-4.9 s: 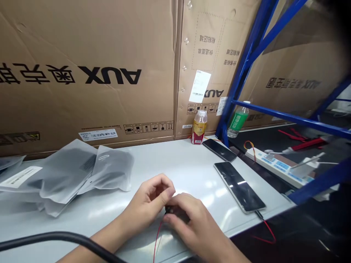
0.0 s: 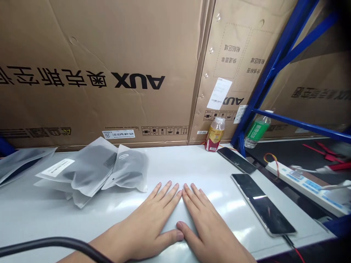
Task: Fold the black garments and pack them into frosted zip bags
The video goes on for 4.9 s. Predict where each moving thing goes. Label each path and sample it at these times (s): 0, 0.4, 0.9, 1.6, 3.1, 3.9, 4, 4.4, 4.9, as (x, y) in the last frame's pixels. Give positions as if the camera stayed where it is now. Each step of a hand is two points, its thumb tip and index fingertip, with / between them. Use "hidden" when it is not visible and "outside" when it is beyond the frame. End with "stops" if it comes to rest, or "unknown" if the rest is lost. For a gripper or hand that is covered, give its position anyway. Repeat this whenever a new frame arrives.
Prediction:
frosted zip bag: (130, 169) (132, 167) (171, 188) (172, 181) (167, 181) (171, 185) (171, 183) (169, 184) (175, 170)
black garment with white logo: (131, 172) (133, 170) (172, 189) (174, 178) (166, 181) (172, 195) (173, 194) (173, 193) (202, 207)
left hand: (184, 238)/(186, 194) (138, 188)/(146, 166) (163, 206)/(178, 199) (151, 192)/(173, 189) (140, 194)/(153, 198) (145, 200)/(169, 180) (149, 201)/(169, 179) (160, 201)/(170, 171) unknown
right hand: (182, 224)/(180, 192) (181, 224)/(181, 192) (193, 210)/(190, 193) (177, 202)/(169, 197) (188, 189)/(178, 193) (190, 202)/(180, 193) (184, 204)/(177, 188) (183, 195)/(178, 187) (217, 193)/(206, 181)

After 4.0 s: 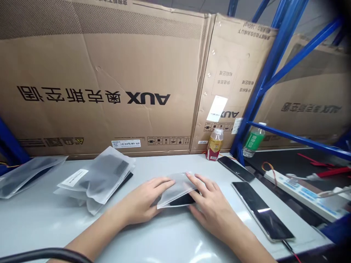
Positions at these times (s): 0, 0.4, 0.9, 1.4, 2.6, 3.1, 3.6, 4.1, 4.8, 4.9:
frosted zip bag: (178, 189) (177, 189) (182, 177) (186, 166) stops
black garment with white logo: (181, 197) (183, 196) (212, 201) (206, 204) (196, 225) (187, 214) (183, 222) (196, 188) stops
frosted zip bag with label: (99, 176) (99, 176) (99, 176) (99, 176) (99, 176) (99, 176) (104, 167) (103, 160) (184, 203) (182, 202)
black garment with white logo: (105, 176) (105, 176) (105, 176) (105, 176) (105, 176) (105, 176) (110, 166) (109, 157) (188, 203) (187, 202)
left hand: (158, 205)/(177, 184) (168, 206)/(177, 177) unknown
right hand: (190, 207)/(184, 192) (189, 200)/(184, 193) (220, 194)/(209, 184) (207, 215)/(203, 183) (226, 222)/(216, 211) (207, 222)/(201, 195) (211, 252)/(202, 205) (214, 248)/(204, 208) (217, 214)/(211, 221) (216, 218)/(212, 223)

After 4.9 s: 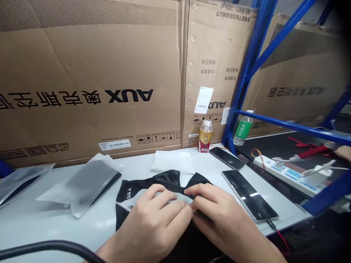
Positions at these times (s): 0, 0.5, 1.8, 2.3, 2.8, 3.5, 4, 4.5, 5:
frosted zip bag with label: (159, 199) (174, 199) (170, 163) (169, 157) stops
black garment with white logo: (163, 199) (174, 201) (255, 158) (236, 163) (207, 170) (183, 234) (177, 239) (172, 225) (168, 228)
left hand: (185, 213)/(182, 225) (156, 191)/(162, 193) (156, 154)/(167, 156) (152, 150)/(159, 150) (197, 205)/(199, 189) (150, 195)/(171, 184) unknown
right hand: (193, 209)/(190, 215) (207, 201)/(199, 207) (267, 169)/(255, 144) unknown

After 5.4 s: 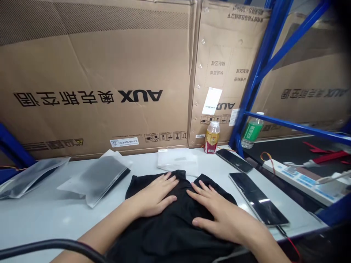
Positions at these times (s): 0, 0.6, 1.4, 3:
frosted zip bag: (99, 179) (95, 178) (178, 181) (179, 153)
black garment with white logo: (104, 179) (102, 178) (182, 193) (250, 172)
left hand: (175, 198)/(182, 183) (118, 167)/(122, 166) (165, 198)/(183, 186) (165, 144)/(174, 148)
right hand: (195, 221)/(186, 191) (201, 213)/(191, 192) (199, 197)/(190, 194) (261, 163)/(252, 152)

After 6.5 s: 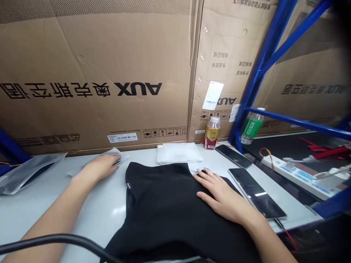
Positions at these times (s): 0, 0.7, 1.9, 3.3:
frosted zip bag: (101, 162) (189, 193) (191, 194) (187, 150)
black garment: (107, 161) (187, 195) (197, 200) (273, 169)
left hand: (116, 165)/(119, 161) (184, 188)/(194, 177) (163, 200)/(184, 194) (182, 144)/(188, 142)

